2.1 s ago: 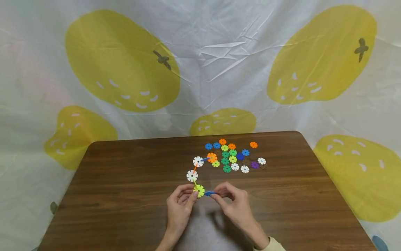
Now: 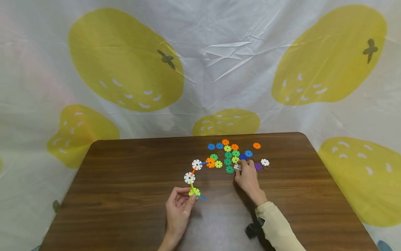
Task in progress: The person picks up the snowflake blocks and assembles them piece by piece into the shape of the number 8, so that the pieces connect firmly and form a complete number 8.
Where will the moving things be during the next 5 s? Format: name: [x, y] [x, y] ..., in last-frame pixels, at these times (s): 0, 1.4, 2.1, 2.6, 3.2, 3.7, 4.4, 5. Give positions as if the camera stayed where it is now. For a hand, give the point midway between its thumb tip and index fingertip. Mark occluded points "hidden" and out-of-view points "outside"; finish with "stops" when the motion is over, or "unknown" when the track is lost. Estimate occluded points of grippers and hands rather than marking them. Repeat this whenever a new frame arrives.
multicolored snowflake block chain: [195, 174] [190, 168] [193, 171] [201, 172] [190, 173] [191, 173] [189, 173] [185, 169]
blue snowflake block: [202, 197] [200, 190] [202, 193] [199, 191] [190, 190] [191, 191] [190, 190] [186, 186]
white snowflake block: [237, 167] [213, 192] [209, 196] [204, 197] [197, 194] [198, 196] [197, 195] [193, 190]
yellow-green snowflake block: [219, 165] [219, 165] [219, 165] [219, 165] [219, 165] [219, 165] [221, 170] [215, 182]
right hand: [237, 164] [218, 188] [213, 192] [209, 194] [210, 186] [219, 163] [220, 167] [217, 179]

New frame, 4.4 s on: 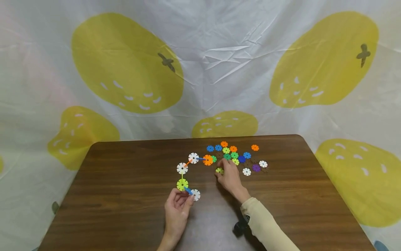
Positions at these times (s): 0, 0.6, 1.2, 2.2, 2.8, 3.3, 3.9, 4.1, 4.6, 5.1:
white snowflake block: [195, 195] [192, 190] [194, 190] [196, 193] [191, 193] [190, 193] [187, 192] [188, 193] [190, 193] [192, 192]
yellow-green snowflake block: [219, 171] [213, 182] [204, 189] [202, 191] [201, 192] [199, 193] [196, 192] [197, 192] [201, 194] [203, 193]
yellow-green snowflake block: [236, 162] [236, 162] [236, 162] [236, 162] [236, 162] [236, 162] [230, 169] [222, 178] [211, 193] [211, 192]
right hand: [219, 168] [215, 180] [208, 186] [206, 189] [225, 167] [235, 160] [232, 166] [223, 175] [213, 188] [213, 187]

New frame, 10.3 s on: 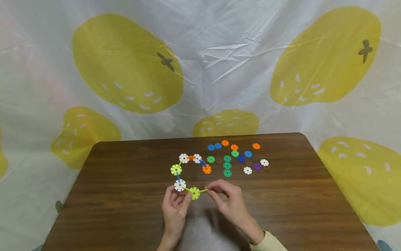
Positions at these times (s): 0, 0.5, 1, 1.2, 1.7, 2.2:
right hand: [209, 187] [208, 189] [209, 185] [219, 173] [228, 163] [228, 165]

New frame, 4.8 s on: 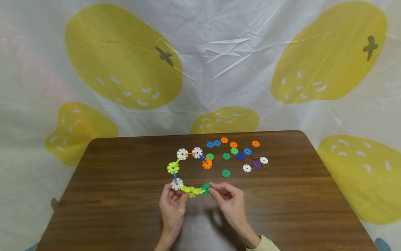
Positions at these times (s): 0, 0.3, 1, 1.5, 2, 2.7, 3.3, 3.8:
blue snowflake block: [175, 177] [177, 169] [173, 169] [169, 167] [173, 167] [172, 168] [172, 166] [169, 164]
white snowflake block: [177, 184] [177, 176] [172, 177] [167, 174] [169, 174] [168, 174] [167, 173] [165, 170]
yellow-green snowflake block: [185, 189] [184, 183] [178, 184] [171, 183] [171, 183] [171, 183] [170, 183] [168, 179]
yellow-green snowflake block: [192, 192] [190, 188] [183, 189] [174, 189] [173, 190] [173, 191] [172, 189] [171, 186]
yellow-green snowflake block: [199, 191] [197, 189] [190, 190] [181, 191] [180, 192] [181, 193] [180, 192] [179, 188]
dark green snowflake block: [207, 189] [204, 189] [199, 191] [190, 193] [189, 195] [190, 195] [188, 194] [188, 190]
light green snowflake block: [210, 156] [210, 156] [210, 156] [210, 156] [210, 156] [210, 156] [211, 160] [212, 169]
right hand: [211, 186] [210, 187] [205, 189] [222, 160] [217, 153] [216, 156] [212, 158] [215, 167]

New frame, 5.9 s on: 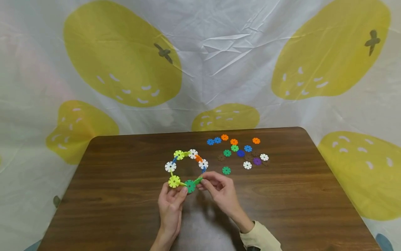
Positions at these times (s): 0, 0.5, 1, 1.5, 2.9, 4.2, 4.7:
light green snowflake block: [197, 181] [197, 186] [197, 184] [195, 188] stops
right hand: [203, 177] [202, 181] [212, 173] [208, 174] [210, 179] stops

